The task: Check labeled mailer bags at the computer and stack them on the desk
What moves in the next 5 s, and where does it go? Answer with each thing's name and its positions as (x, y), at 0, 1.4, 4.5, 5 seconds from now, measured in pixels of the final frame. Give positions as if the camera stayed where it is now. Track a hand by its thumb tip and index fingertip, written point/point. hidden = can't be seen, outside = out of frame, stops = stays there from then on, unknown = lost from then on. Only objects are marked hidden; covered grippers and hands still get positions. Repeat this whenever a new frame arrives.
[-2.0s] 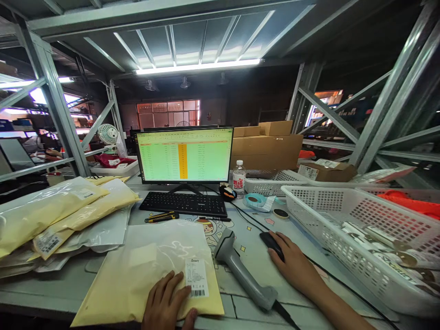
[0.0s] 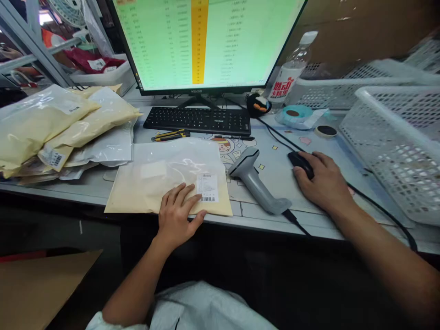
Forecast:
left hand: (201, 211)/(200, 199) (240, 142)/(239, 128) unknown

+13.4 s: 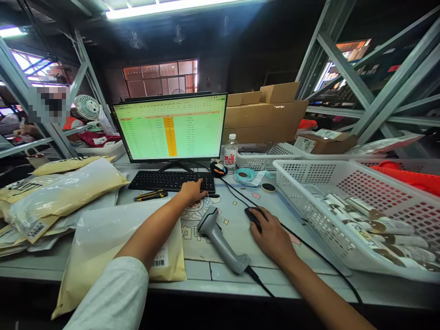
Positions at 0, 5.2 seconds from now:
large yellow and white mailer bag: (65, 194) (176, 236)
left hand: (207, 193)/(200, 180) (181, 311)/(177, 269)

